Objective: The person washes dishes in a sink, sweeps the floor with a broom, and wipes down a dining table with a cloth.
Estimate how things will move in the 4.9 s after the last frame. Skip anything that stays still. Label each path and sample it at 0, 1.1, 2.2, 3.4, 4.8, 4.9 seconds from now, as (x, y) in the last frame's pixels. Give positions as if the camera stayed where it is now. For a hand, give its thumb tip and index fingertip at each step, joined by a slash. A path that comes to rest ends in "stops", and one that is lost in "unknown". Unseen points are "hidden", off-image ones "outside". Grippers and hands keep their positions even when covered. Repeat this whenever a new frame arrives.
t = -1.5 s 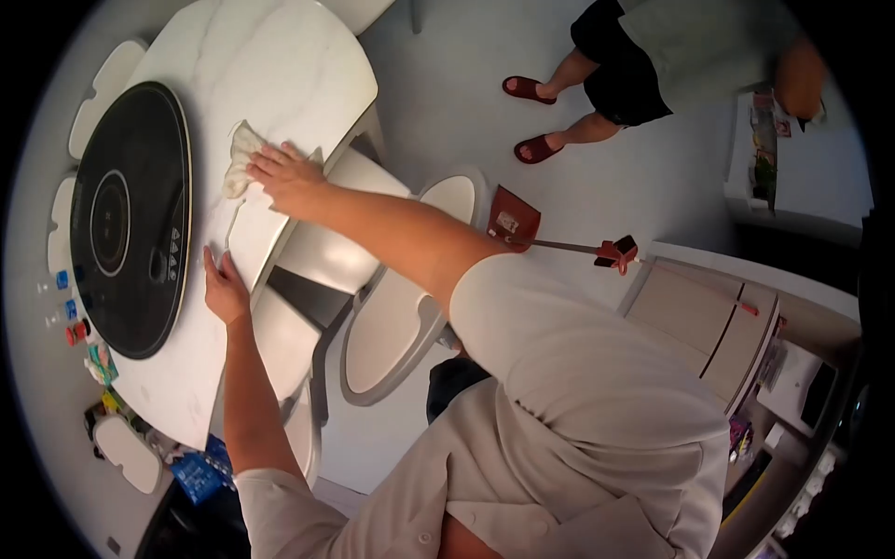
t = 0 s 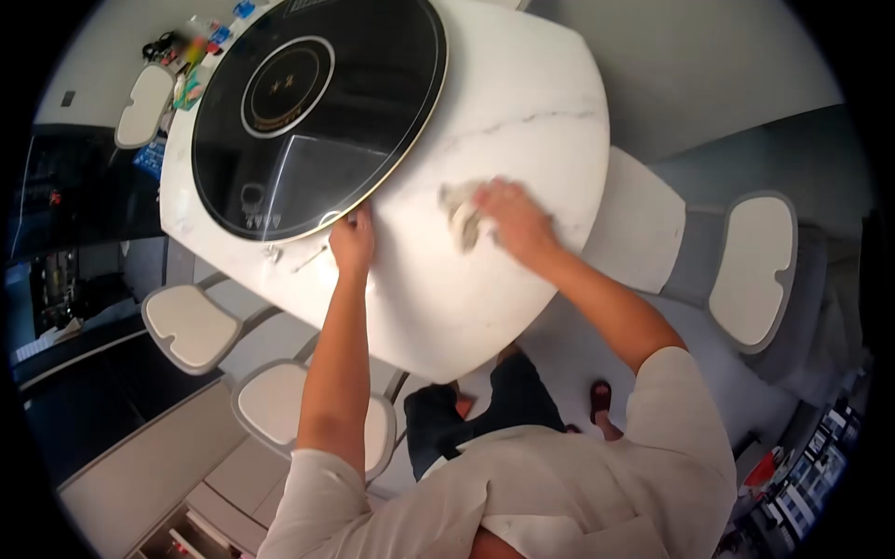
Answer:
beige wiping cloth: (464, 212) (479, 87) (419, 138) (428, 110) (268, 264) (261, 289)
crumpled wrapper and green stick scraps: (273, 254) (273, 254) (273, 254) (273, 254) (273, 254) (262, 272)
left hand: (367, 207)/(350, 203) (399, 221)/(389, 213) (339, 213)/(355, 214) (356, 378)/(349, 356) (241, 292)/(243, 294) (247, 285)/(243, 288)
right hand: (498, 216)/(483, 187) (518, 85)/(495, 77) (460, 122)/(443, 129) (426, 130)/(435, 119) (288, 263)/(272, 254) (292, 288)/(269, 284)

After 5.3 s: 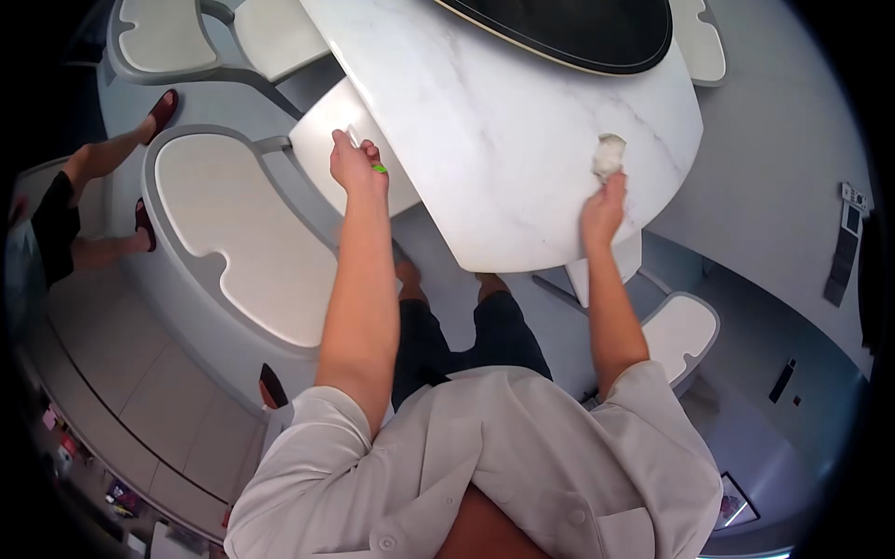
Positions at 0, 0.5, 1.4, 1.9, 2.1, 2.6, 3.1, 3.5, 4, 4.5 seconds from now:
beige wiping cloth: (608, 157) (625, 163) (603, 166) (544, 220) (551, 228) (673, 123) (556, 140) (619, 159) (425, 151) (178, 475)
crumpled wrapper and green stick scraps: (366, 154) (390, 289) (464, 395) (439, 269) (439, 239) hidden hidden hidden (362, 488) (224, 462)
left hand: (330, 127)/(345, 128) (410, 237)/(411, 248) (491, 357)/(490, 350) (464, 250)/(489, 243) (514, 178)/(508, 167) (597, 202)/(589, 187) (530, 168)/(518, 181) (456, 338)/(467, 338) (318, 486)/(328, 477) (177, 460)/(184, 443)
right hand: (597, 193)/(604, 173) (619, 186)/(619, 167) (603, 204)/(603, 183) (589, 197)/(551, 201) (602, 185)/(551, 203) (686, 118)/(687, 115) (565, 165)/(555, 145) (606, 174)/(616, 153) (409, 167)/(422, 128) (204, 497)/(162, 481)

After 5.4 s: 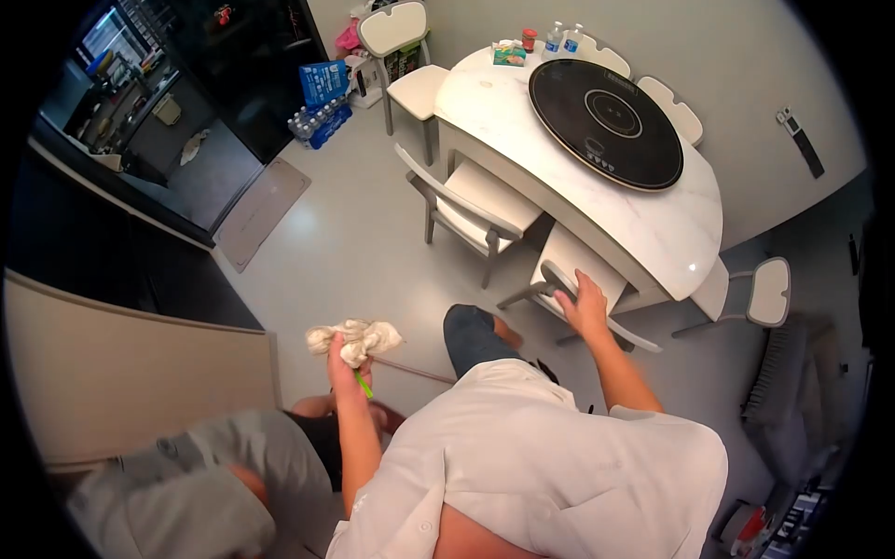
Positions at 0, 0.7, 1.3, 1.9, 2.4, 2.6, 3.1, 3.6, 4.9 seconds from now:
beige wiping cloth: (355, 340) (257, 211) (320, 48) (368, 29) (387, 25) (393, 24) stops
green and white tissue pack: (509, 55) (509, 55) (509, 55) (551, 53) (618, 86) stops
water bottle with blue label: (552, 42) (552, 42) (552, 42) (552, 42) (552, 42) (556, 38) (611, 54) (597, 58) (597, 58)
water bottle with blue label: (572, 41) (572, 41) (572, 41) (572, 41) (572, 41) (572, 41) (572, 41) (571, 39) (618, 56)
crumpled wrapper and green stick scraps: (364, 383) (257, 224) (306, 60) (356, 33) (375, 28) (379, 26) (381, 28) (389, 23) (381, 23)
left hand: (337, 334)/(348, 335) (241, 197)/(252, 205) (314, 42)/(319, 46) (365, 23)/(366, 27) (385, 20)/(387, 23) (390, 18)/(393, 22) (390, 21)/(393, 25) (396, 14)/(399, 19) (390, 14)/(391, 17)
right hand: (559, 288)/(577, 268) (401, 126)/(411, 123) (465, 34)/(499, 41) (530, 35)/(550, 38) (551, 29)/(575, 31) (543, 29)/(565, 32) (606, 43)/(626, 51) (565, 24)/(585, 28) (548, 44)/(555, 44)

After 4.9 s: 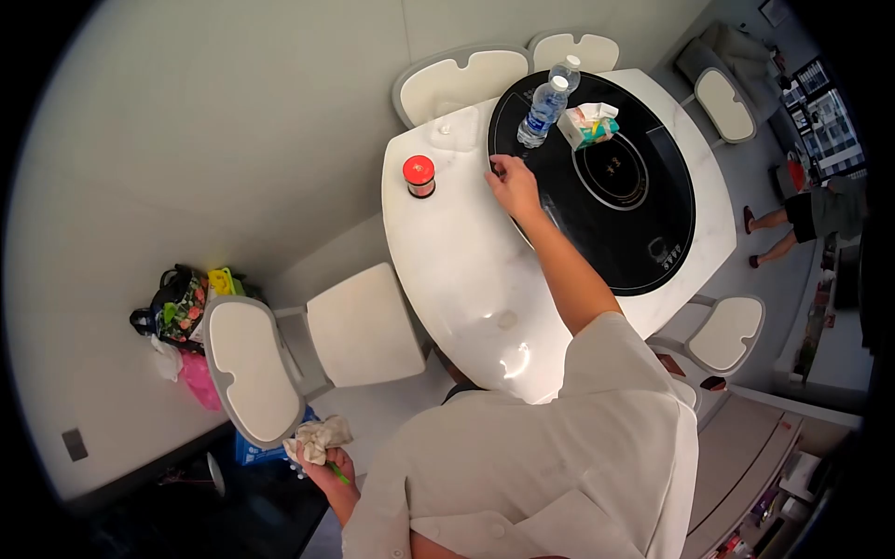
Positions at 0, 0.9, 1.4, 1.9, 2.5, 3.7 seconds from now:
beige wiping cloth: (319, 439) (344, 361) (472, 278) (496, 292) (457, 281) (458, 371)
crumpled wrapper and green stick scraps: (338, 472) (347, 402) (444, 328) (436, 322) (366, 421) outside
small white paper scrap: (445, 131) (443, 112) (459, 310) hidden hidden hidden
left hand: (299, 439)/(311, 444) (324, 354)/(342, 353) (453, 272)/(475, 282) (446, 287)/(464, 288) (362, 374)/(372, 375) (373, 546)/(384, 548)
right hand: (492, 174)/(495, 160) (439, 126)/(444, 116) (457, 320)/(460, 304) (503, 291)/(508, 273) (453, 285)/(463, 246) (466, 375)/(465, 365)

